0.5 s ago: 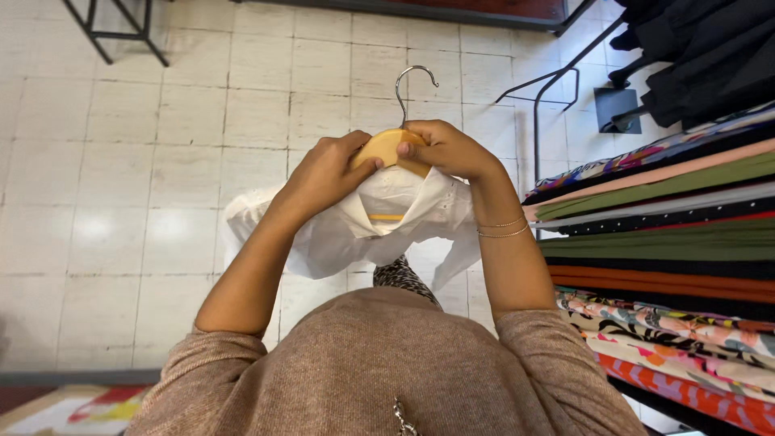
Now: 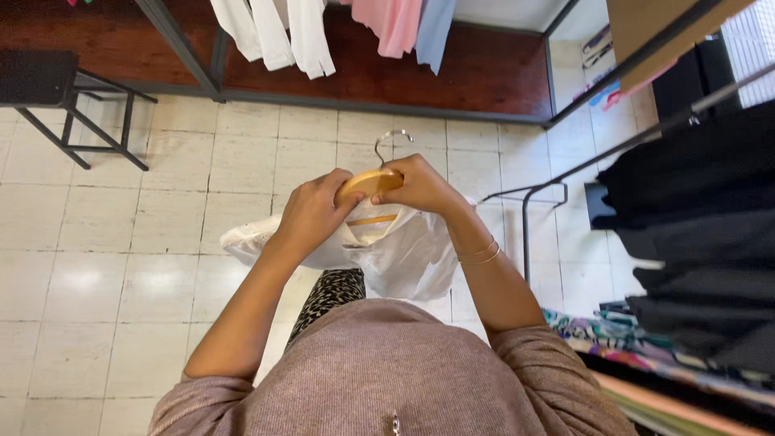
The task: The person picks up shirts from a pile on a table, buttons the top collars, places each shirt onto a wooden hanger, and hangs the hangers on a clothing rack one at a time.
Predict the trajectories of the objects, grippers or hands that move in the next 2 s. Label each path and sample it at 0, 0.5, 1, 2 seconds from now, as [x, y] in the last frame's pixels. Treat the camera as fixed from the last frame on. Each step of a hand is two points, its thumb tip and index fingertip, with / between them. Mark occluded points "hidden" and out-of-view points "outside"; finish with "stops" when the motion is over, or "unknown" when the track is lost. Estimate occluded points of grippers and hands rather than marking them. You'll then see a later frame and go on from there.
white collared shirt on wooden hanger: [369, 233] [352, 9] outside outside
pink top on wooden hanger: [390, 22] [390, 22] [390, 22] outside
left hand: [357, 196]/[350, 185] [337, 12]/outside outside outside
right hand: [377, 203]/[383, 190] outside outside outside

